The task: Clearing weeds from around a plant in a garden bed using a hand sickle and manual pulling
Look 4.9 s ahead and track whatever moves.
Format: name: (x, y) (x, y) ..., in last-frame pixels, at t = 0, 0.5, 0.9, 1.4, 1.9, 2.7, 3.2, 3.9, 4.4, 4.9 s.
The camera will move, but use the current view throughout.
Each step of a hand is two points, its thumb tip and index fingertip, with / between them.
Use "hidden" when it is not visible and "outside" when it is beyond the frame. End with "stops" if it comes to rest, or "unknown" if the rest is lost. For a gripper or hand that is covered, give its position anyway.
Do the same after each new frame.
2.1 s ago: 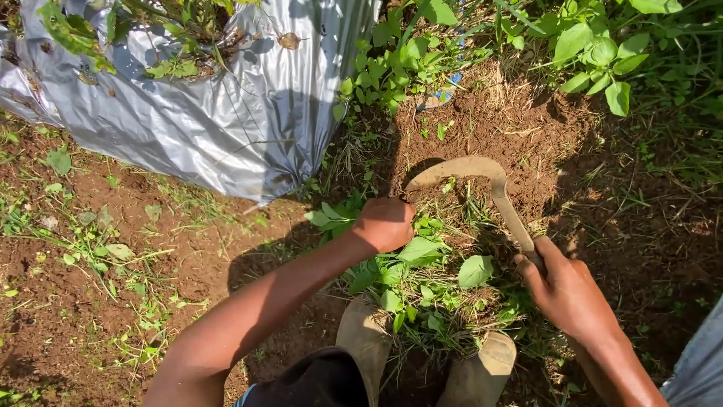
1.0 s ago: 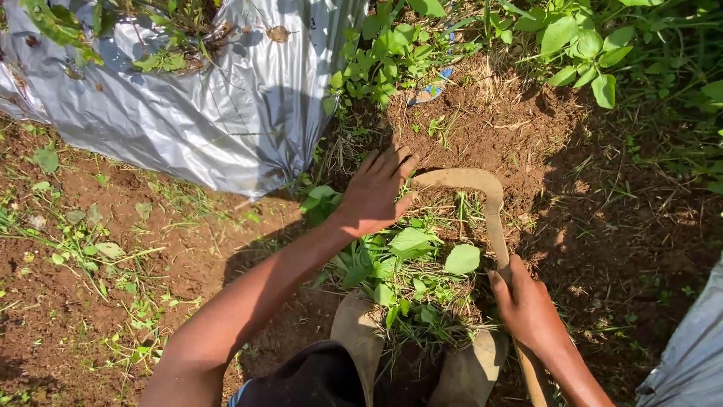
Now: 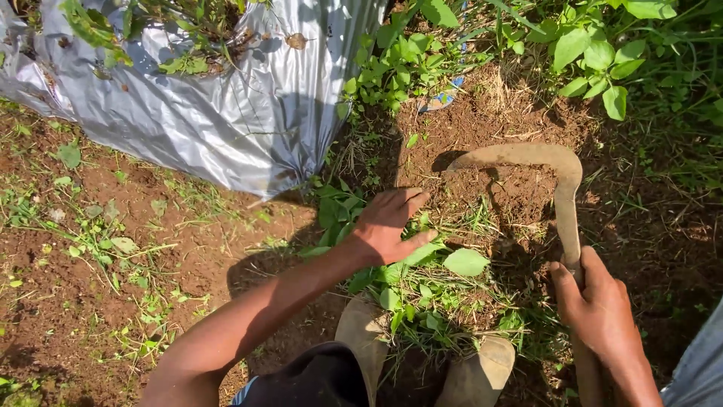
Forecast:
hand sickle with wooden handle: (569, 237) (537, 246) (531, 250) stops
handful of small weeds: hidden hidden hidden (393, 80) (420, 75) (402, 98) (462, 188) hidden hidden hidden
left hand: (433, 234)/(426, 191) (346, 148)/(336, 156) (354, 161)/(350, 178) (391, 122)/(354, 63) (404, 103)/(409, 92) (404, 105)/(388, 122) (460, 194)/(455, 182) (322, 135)/(323, 151) (350, 149)/(353, 161) (379, 139)/(357, 110)
right hand: (556, 267)/(565, 283) (527, 273)/(535, 288) (520, 274)/(518, 280) (517, 277)/(515, 281) (518, 280)/(515, 267) (516, 278)/(513, 270) (515, 275)/(514, 261) (516, 278)/(517, 264) (515, 278)/(520, 260) (516, 278)/(526, 260)

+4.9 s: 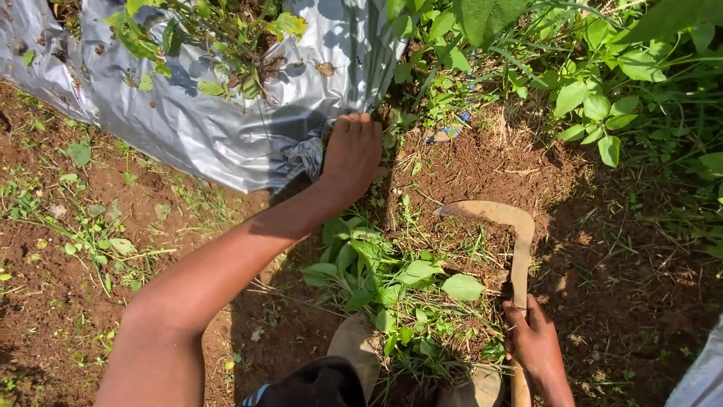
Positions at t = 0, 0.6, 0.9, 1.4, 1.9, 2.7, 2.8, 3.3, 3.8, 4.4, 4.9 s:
hand sickle with wooden handle: (520, 280) (520, 280) (518, 279) (519, 278) (521, 282) (533, 308) (546, 321) (530, 342) (600, 345) (686, 406) (670, 386)
pile of pulled weeds and grass: (404, 289) (404, 289) (404, 289) (404, 289) (404, 289) (419, 291) (420, 295) (412, 294) (430, 292) (434, 232) (427, 224)
left hand: (386, 163)/(368, 134) (380, 169)/(367, 180) (424, 148)/(415, 140) (440, 128)/(454, 117) (460, 199)/(445, 200) (464, 273)/(460, 225) (466, 286)/(467, 239) (437, 377)/(467, 303) (436, 349)/(495, 310) (469, 228)/(476, 176) (456, 348)/(469, 339)
right hand: (510, 309)/(520, 291) (508, 304)/(511, 285) (506, 299)/(511, 283) (508, 302)/(507, 288) (512, 305)/(507, 294) (533, 326)/(530, 337) (538, 338)/(541, 343) (532, 367)/(539, 349) (586, 365)/(587, 374) outside (636, 391)/(633, 400)

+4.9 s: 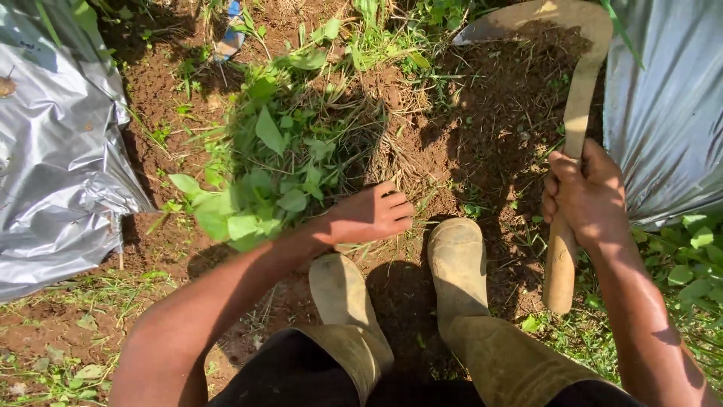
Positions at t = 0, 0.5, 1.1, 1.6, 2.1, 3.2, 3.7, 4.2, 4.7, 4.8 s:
hand sickle with wooden handle: (576, 124) (545, 132) (534, 91) (545, 156) outside (381, 338) (445, 360) (444, 386) (531, 304) (536, 216)
pile of pulled weeds and grass: (299, 141) (299, 141) (299, 141) (299, 141) (299, 141) (299, 141) (287, 165) (287, 144) (279, 139) (280, 130)
left hand: (405, 232)/(409, 216) (404, 221)/(391, 206) (414, 249)/(407, 214) (362, 252)/(410, 250) (368, 235)/(377, 217) (374, 246)/(361, 251) (303, 162)/(303, 119) (254, 204)/(294, 188) (266, 217)/(272, 197) (267, 206)/(266, 205)
right hand: (553, 153)/(553, 164) (529, 154)/(530, 160) (517, 117)/(520, 122) (535, 179)/(533, 182) outside (377, 349)/(372, 350) (416, 368)/(413, 368) (426, 396)/(424, 398) (505, 310)/(502, 312) (513, 227)/(507, 233)

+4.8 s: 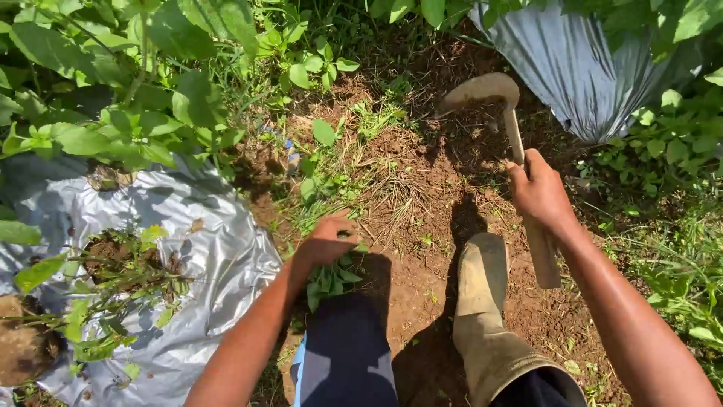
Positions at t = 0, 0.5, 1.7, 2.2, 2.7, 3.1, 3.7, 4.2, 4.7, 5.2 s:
hand sickle with wooden handle: (516, 149) (476, 169) (515, 119) outside stops
pile of pulled weeds and grass: (345, 192) (356, 178) hidden hidden hidden hidden hidden hidden hidden hidden
bunch of tall leafy weeds: hidden outside outside outside outside outside outside (415, 7) (433, 27) (475, 71)
left hand: (357, 239)/(355, 241) (372, 205)/(367, 210) outside outside outside outside outside (517, 37)/(499, 0) (614, 70)/(599, 8) (600, 35)/outside
right hand: (511, 165)/(512, 173) (478, 179)/(473, 179) (507, 110)/(508, 103) outside outside outside outside outside outside outside

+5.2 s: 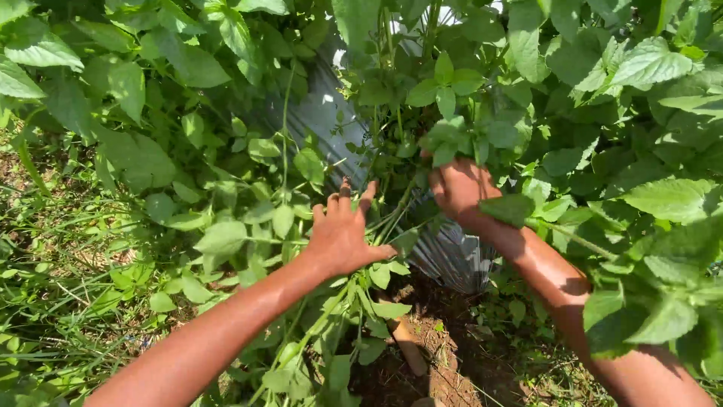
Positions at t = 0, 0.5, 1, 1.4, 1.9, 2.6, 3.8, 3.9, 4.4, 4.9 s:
bunch of tall leafy weeds: (328, 266) (330, 267) (334, 269) (334, 260) (341, 261) (343, 265) (346, 262) (347, 263) (318, 251) (327, 261)
left hand: (397, 253)/(365, 195) (401, 257)/(377, 209) (397, 259)/(373, 216) (388, 254)/(369, 206) (402, 250)/(383, 205) (410, 259)/(435, 218) (405, 275)/(418, 275) (408, 276)/(427, 277) (365, 253)/(387, 266) (374, 279)/(422, 273)
right hand: (430, 174)/(432, 171) (483, 159)/(478, 136) (456, 181)/(486, 152) (455, 195)/(485, 176) (447, 219)/(474, 197) (456, 281)/(483, 230) (671, 345)/(658, 288) (649, 329)/(633, 258) (620, 336)/(623, 320) (444, 191)/(450, 160)

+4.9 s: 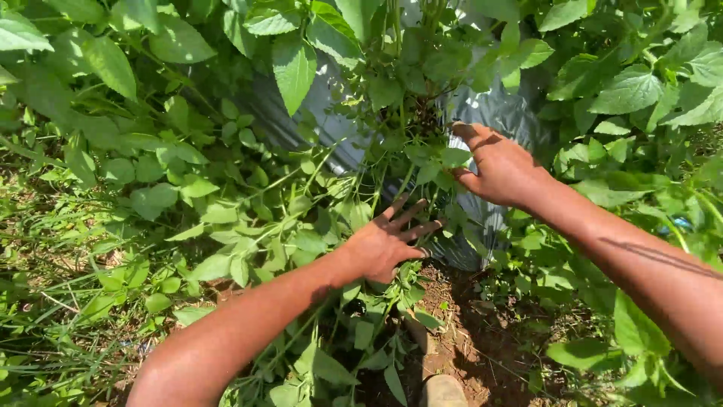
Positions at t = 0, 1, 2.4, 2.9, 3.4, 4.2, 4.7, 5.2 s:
bunch of tall leafy weeds: (333, 249) (360, 246) (386, 224) (378, 225) (374, 229) (358, 237) (391, 234) (380, 234)
left hand: (383, 263)/(431, 253) (393, 171)/(380, 156) (420, 94)/(430, 85) (386, 48)/(402, 30) (380, 91)/(381, 79) (370, 164)/(350, 134) (408, 200)/(362, 146) (442, 183)/(366, 141)
right hand: (452, 169)/(455, 137) (366, 216)/(365, 171) (371, 214)/(361, 169) (372, 214)/(361, 167) (377, 214)/(366, 172) (380, 203)/(369, 164) (436, 170)/(464, 143) (431, 170)/(441, 162)

